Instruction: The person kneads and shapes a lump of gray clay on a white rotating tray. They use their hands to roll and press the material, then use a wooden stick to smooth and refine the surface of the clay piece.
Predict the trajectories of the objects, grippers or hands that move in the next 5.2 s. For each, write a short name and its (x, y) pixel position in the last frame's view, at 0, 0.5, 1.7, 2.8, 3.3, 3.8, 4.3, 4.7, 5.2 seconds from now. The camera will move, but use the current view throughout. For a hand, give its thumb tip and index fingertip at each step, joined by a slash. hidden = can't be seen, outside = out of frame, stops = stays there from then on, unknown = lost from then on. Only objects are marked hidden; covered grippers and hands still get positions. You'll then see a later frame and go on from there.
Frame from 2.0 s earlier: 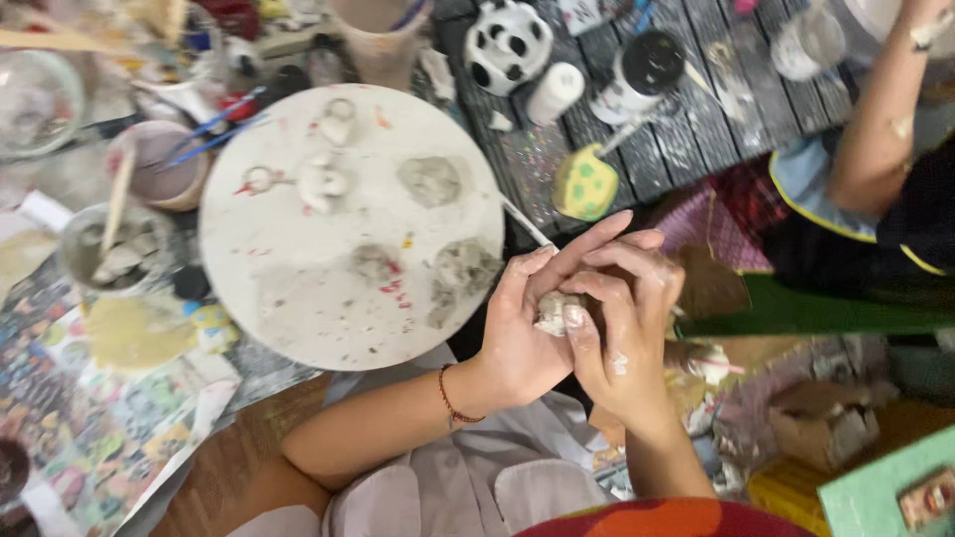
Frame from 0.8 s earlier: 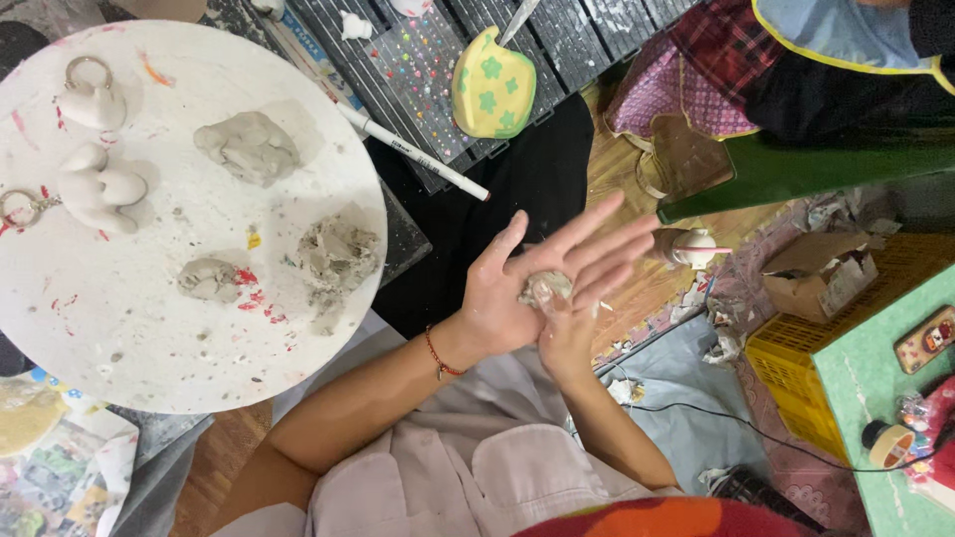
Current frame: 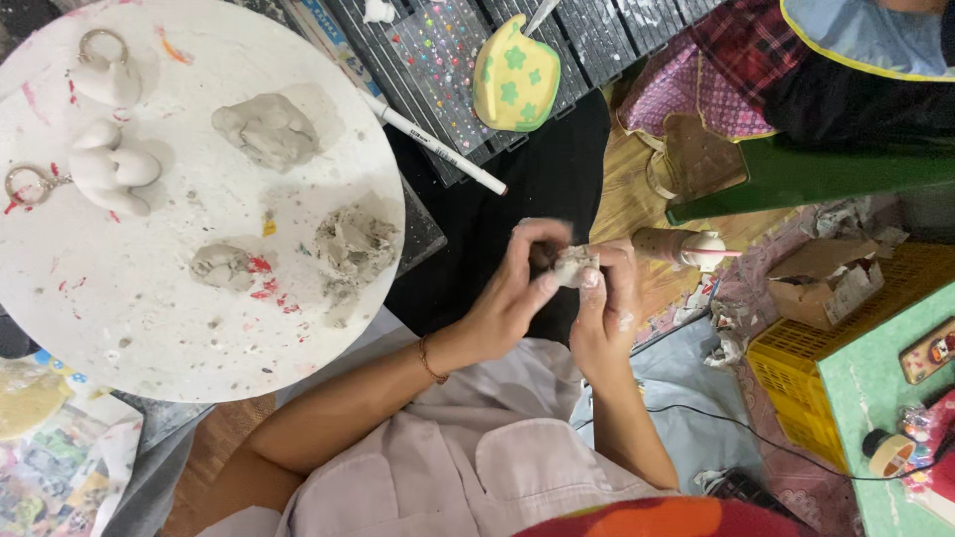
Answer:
kneaded gray clay lump: (575, 267) (559, 274) (556, 270) (553, 281) (557, 289) (549, 269) (545, 266) (535, 239) (543, 249)
left hand: (562, 269)/(568, 226) (552, 282)/(549, 268) (541, 280)/(535, 271) (539, 278)/(541, 266) (541, 287)/(536, 276) (525, 271)/(536, 245) (526, 262)/(524, 261) (516, 255)/(524, 230) (530, 264)/(537, 263)
right hand: (588, 268)/(583, 257) (562, 276)/(562, 255) (560, 269)/(547, 259) (554, 293)/(542, 268) (553, 292)/(532, 281) (559, 274)/(545, 253) (548, 269)/(532, 266) (540, 250)/(520, 241) (545, 255)/(532, 244)

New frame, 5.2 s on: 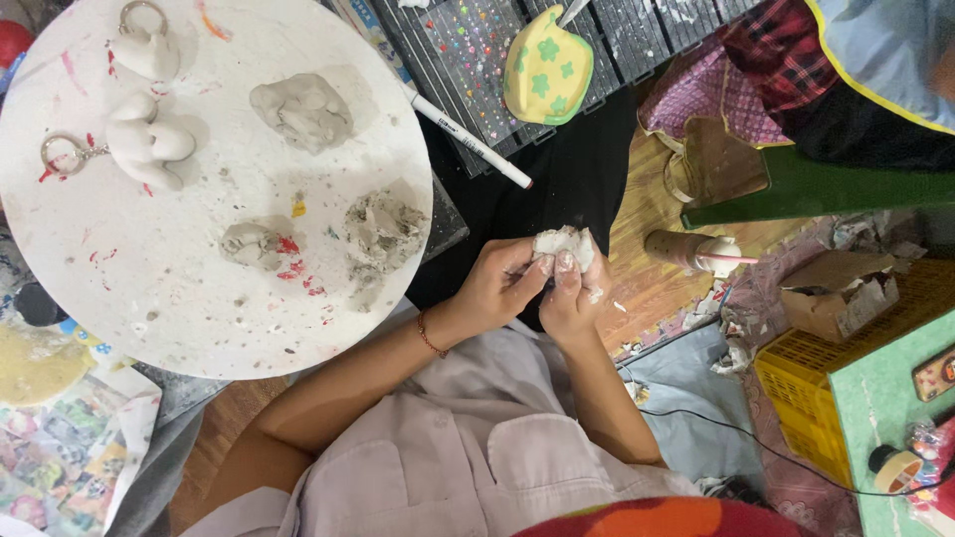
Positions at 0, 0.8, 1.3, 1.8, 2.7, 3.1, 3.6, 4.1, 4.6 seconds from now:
kneaded gray clay lump: (564, 248) (554, 255) (593, 239) (577, 243) (564, 229) (566, 232) (561, 227) (556, 228) (574, 238)
left hand: (551, 262)/(557, 262) (547, 259)/(552, 252) (492, 189)/(556, 214) (524, 212)/(585, 184) (522, 227)/(577, 193) (535, 238)/(574, 190) (524, 231)/(564, 191) (522, 231)/(560, 192) (548, 248)/(579, 204)
right hand: (566, 254)/(553, 243) (571, 252)/(562, 233) (621, 243)/(611, 214) (589, 244)/(596, 241) (560, 251)/(574, 243) (602, 237)/(631, 219) (545, 272)/(557, 259) (539, 275)/(543, 260) (572, 261)/(622, 232)

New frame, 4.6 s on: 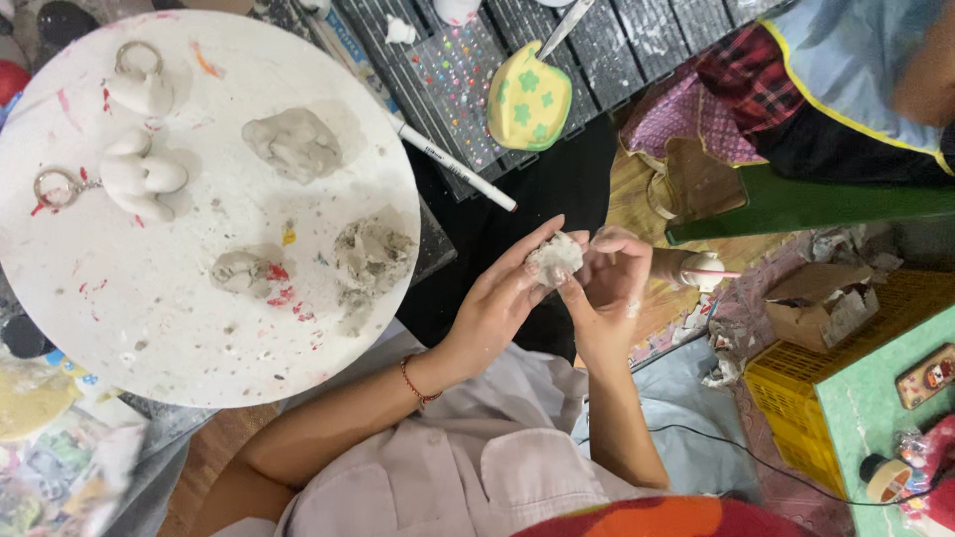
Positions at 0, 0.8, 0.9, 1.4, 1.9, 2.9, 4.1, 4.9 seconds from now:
kneaded gray clay lump: (555, 258) (562, 266) (559, 263) (555, 254) (561, 255) (541, 253) hidden (484, 229)
left hand: (530, 268)/(559, 225) (552, 287)/(553, 213) (547, 279)/(527, 198) (538, 261)/(550, 247) (546, 265)/(547, 263) (530, 252)/(547, 235) (497, 285)/(493, 226) (472, 248)/(502, 232)
right hand: (554, 280)/(601, 250) (584, 265)/(589, 229) (577, 262)/(572, 233) (572, 257)/(578, 241) (579, 264)/(587, 249) (558, 256)/(562, 242) (378, 287)/(380, 237) (502, 217)/(512, 219)

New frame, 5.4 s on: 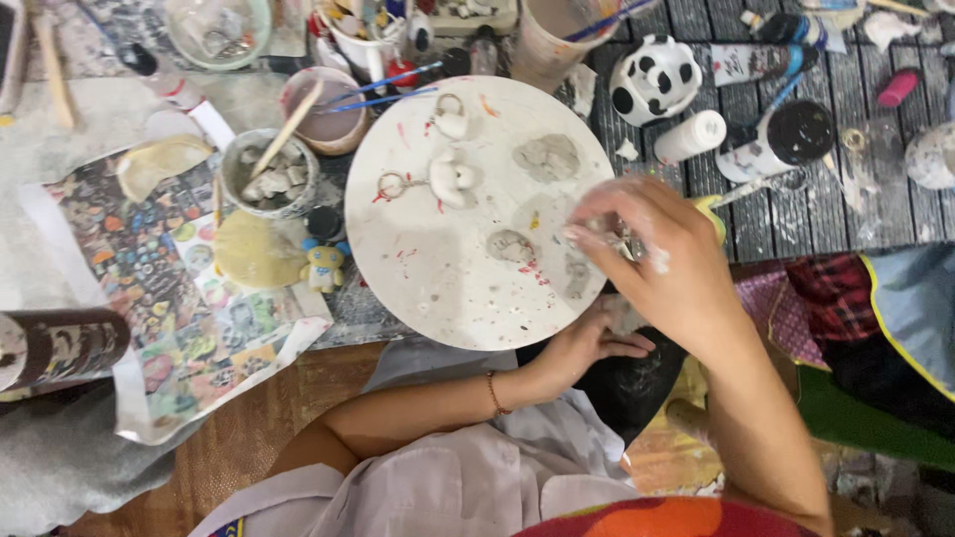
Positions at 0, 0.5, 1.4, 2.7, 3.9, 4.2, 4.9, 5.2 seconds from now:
kneaded gray clay lump: (624, 315) (635, 321) (156, 212) (623, 299) (652, 300) (647, 296) hidden hidden
wooden sculpting stick: (286, 130) (286, 130) (294, 106) (696, 324) (692, 359) (699, 350) (714, 331) (662, 335)
left hand: (608, 315)/(631, 299) (617, 332)/(651, 309) (148, 246)/(165, 193) (601, 266)/(634, 300) (652, 273)/(677, 292) (653, 283)/(667, 287) (609, 215)/(599, 218) (634, 186)/(612, 195)
right hand: (574, 235)/(588, 217) (354, 120)/(279, 77) (292, 103)/(274, 93) (729, 344)/(751, 343) (741, 372)/(742, 379) (749, 362)/(761, 368) (774, 362)/(761, 353) (697, 374)/(706, 364)

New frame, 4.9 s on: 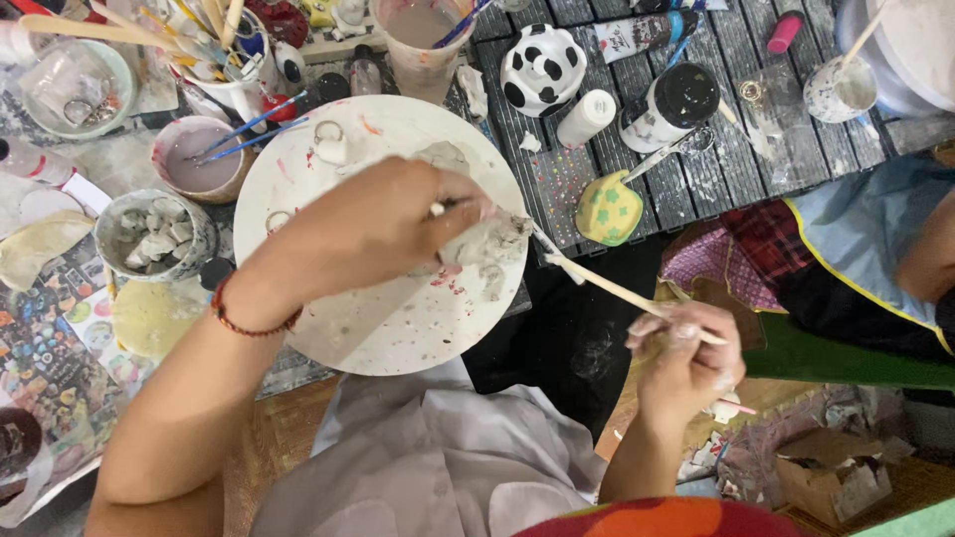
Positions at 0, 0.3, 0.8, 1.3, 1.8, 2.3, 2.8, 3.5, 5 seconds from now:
kneaded gray clay lump: hidden hidden hidden hidden hidden hidden (493, 304) (519, 308) hidden
wooden sculpting stick: (634, 298) (584, 313) (568, 302) (587, 305) (571, 291) (579, 241) (615, 296) (590, 309) (597, 319)
left hand: (481, 213)/(481, 217) (493, 182)/(485, 192) (489, 290)/(470, 295) (483, 325)/(456, 328) (486, 324)/(455, 331) (484, 323)/(452, 333) (492, 278)/(499, 292) (516, 271)/(526, 291) (466, 277)/(457, 268)
right hand: (684, 319)/(674, 312) (613, 347)/(624, 334) (594, 337)/(607, 324) (623, 337)/(630, 326) (593, 288)/(603, 297) (608, 197)/(597, 213) (688, 275)/(655, 295) (642, 295)/(627, 293) (668, 346)/(658, 346)

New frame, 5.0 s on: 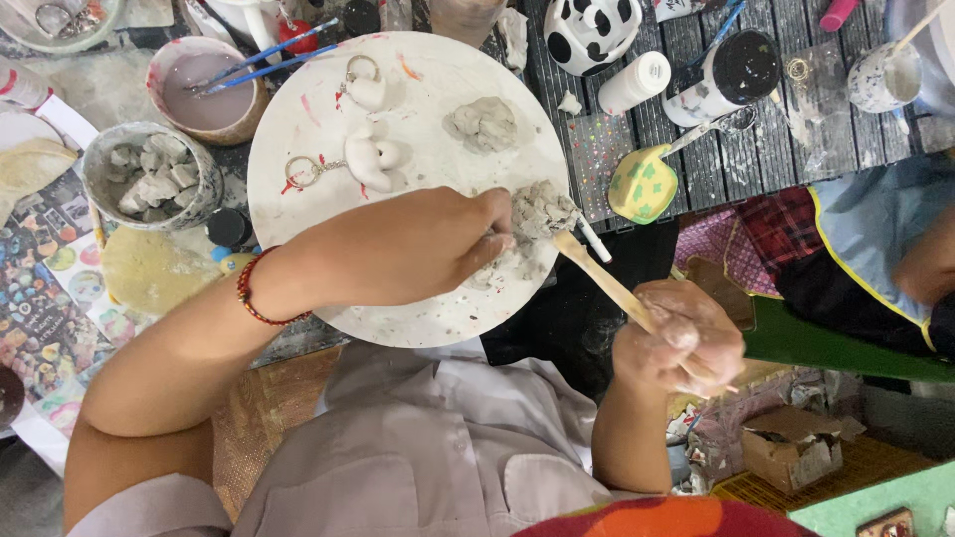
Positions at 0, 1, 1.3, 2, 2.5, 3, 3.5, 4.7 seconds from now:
kneaded gray clay lump: hidden hidden hidden hidden hidden (538, 270) (545, 291) (540, 242)
wooden sculpting stick: (619, 295) (620, 249) (623, 220) (613, 250) (637, 255) (601, 280) (623, 289) (613, 268)
left hand: (503, 245)/(490, 233) (462, 286)/(474, 256) (439, 303)/(485, 247) (444, 316)/(476, 274) (518, 267)/(511, 265) (548, 217)/(576, 228) (554, 245)/(560, 261) (542, 198)/(573, 212)
right hand: (695, 329)/(677, 327) (676, 220)/(655, 244) (652, 167)/(636, 201) (660, 209)/(637, 222) (713, 228)/(673, 247) (660, 274)/(632, 268) (672, 281)/(653, 284) (680, 295)/(657, 280)

